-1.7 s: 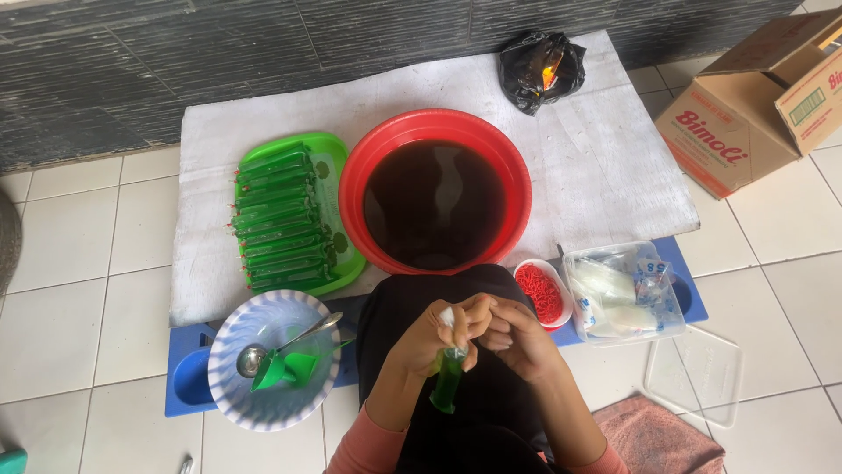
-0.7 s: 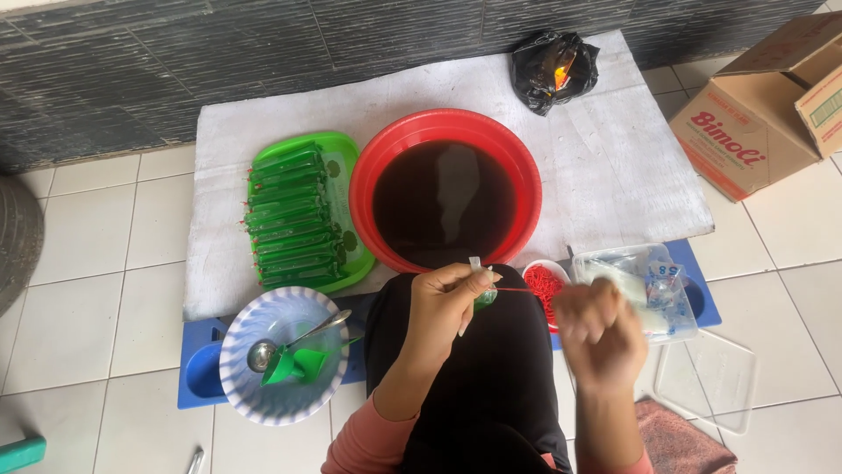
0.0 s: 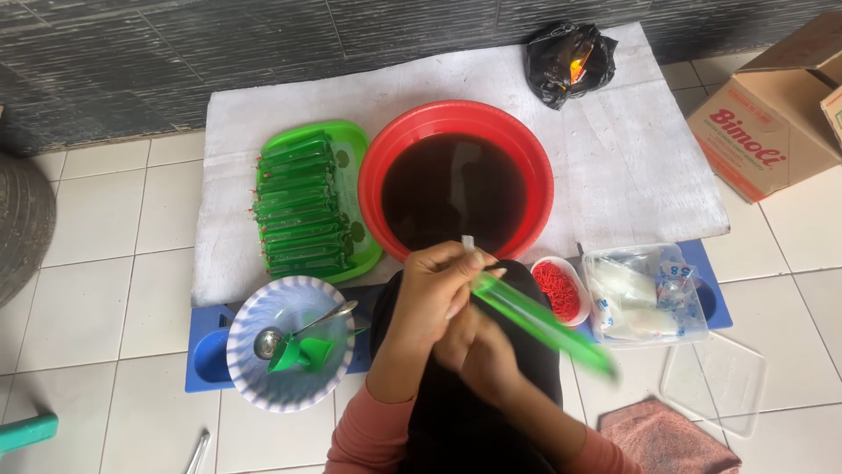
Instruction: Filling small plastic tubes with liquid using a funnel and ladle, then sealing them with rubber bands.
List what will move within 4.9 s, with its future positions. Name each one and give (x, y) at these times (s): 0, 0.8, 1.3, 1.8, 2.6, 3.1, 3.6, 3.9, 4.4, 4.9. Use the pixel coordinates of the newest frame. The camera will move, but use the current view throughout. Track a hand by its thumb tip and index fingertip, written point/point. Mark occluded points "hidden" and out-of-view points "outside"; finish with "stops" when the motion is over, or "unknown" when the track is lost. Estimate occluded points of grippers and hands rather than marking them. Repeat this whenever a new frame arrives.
plastic tube of green liquid: (537, 320) (460, 268) (456, 259) (476, 276) (451, 293) (444, 302) (445, 306) (447, 307) (445, 312) (474, 308)
red rubber band: (508, 291) (494, 300) hidden hidden (488, 306) hidden hidden hidden hidden hidden
left hand: (483, 254)/(494, 262) (476, 274)/(480, 272) (472, 275)/(474, 274) (487, 285)/(496, 286) (435, 289)/(440, 288) (478, 296)/(473, 299) (461, 345)/(470, 322) (462, 346)/(464, 329) (465, 340)/(463, 329) (473, 320)/(466, 319)
right hand: (455, 335)/(464, 353) (544, 329)/(530, 345) (483, 315)/(468, 301) (465, 320)/(467, 322) (544, 282)/(543, 326) (470, 320)/(470, 320) (464, 345)/(478, 335) (474, 341)/(479, 336) (471, 332)/(486, 334) (480, 318)/(485, 315)

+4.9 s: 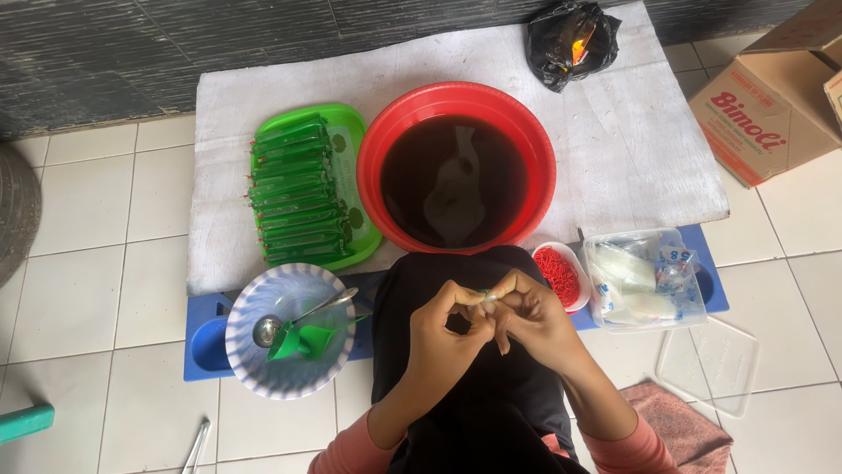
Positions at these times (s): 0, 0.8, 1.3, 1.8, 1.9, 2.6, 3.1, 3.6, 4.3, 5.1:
plastic tube of green liquid: (484, 300) (488, 329) (487, 307) (491, 309) (487, 305) (482, 298) (479, 300) (489, 301) (470, 299) (476, 289)
left hand: (484, 312)/(478, 311) (494, 318)/(492, 292) (481, 289)/(477, 290) (493, 302)/(495, 314) (489, 301)/(489, 314) (483, 283)/(482, 282) (468, 278)/(466, 270) (491, 282)/(484, 280) (464, 264)/(463, 268) (469, 269)/(469, 259)
right hand: (489, 310)/(495, 306) (487, 311)/(482, 301) (495, 292)/(483, 280) (497, 286)/(503, 276) (491, 286)/(502, 281) (491, 285)/(506, 273) (476, 282)/(501, 268) (515, 288)/(501, 255) (505, 287)/(483, 294) (481, 278)/(515, 221)

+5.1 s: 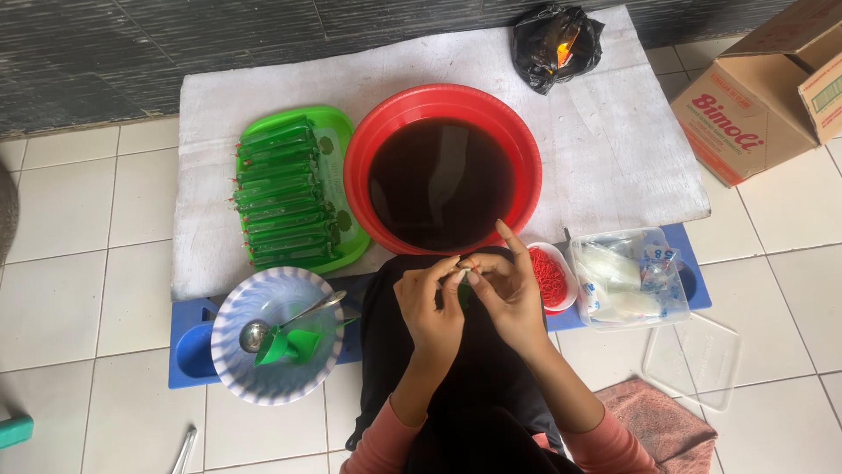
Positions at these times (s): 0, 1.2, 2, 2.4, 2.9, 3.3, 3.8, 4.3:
plastic tube of green liquid: (464, 290) (461, 287) (474, 307) (475, 312) (478, 306) (479, 322) (479, 321) (448, 306)
left hand: (457, 269)/(457, 259) (489, 281)/(477, 267) (479, 282)/(475, 291) (493, 296)/(481, 270) (499, 310)/(497, 278) (500, 302)/(497, 288) (498, 305)/(496, 286) (413, 276)/(428, 263)
right hand: (469, 279)/(502, 221) (503, 284)/(475, 247) (520, 285)/(500, 259) (490, 307)/(490, 252) (493, 293)/(491, 261) (504, 289)/(484, 289) (506, 304)/(479, 283) (459, 319)/(444, 324)

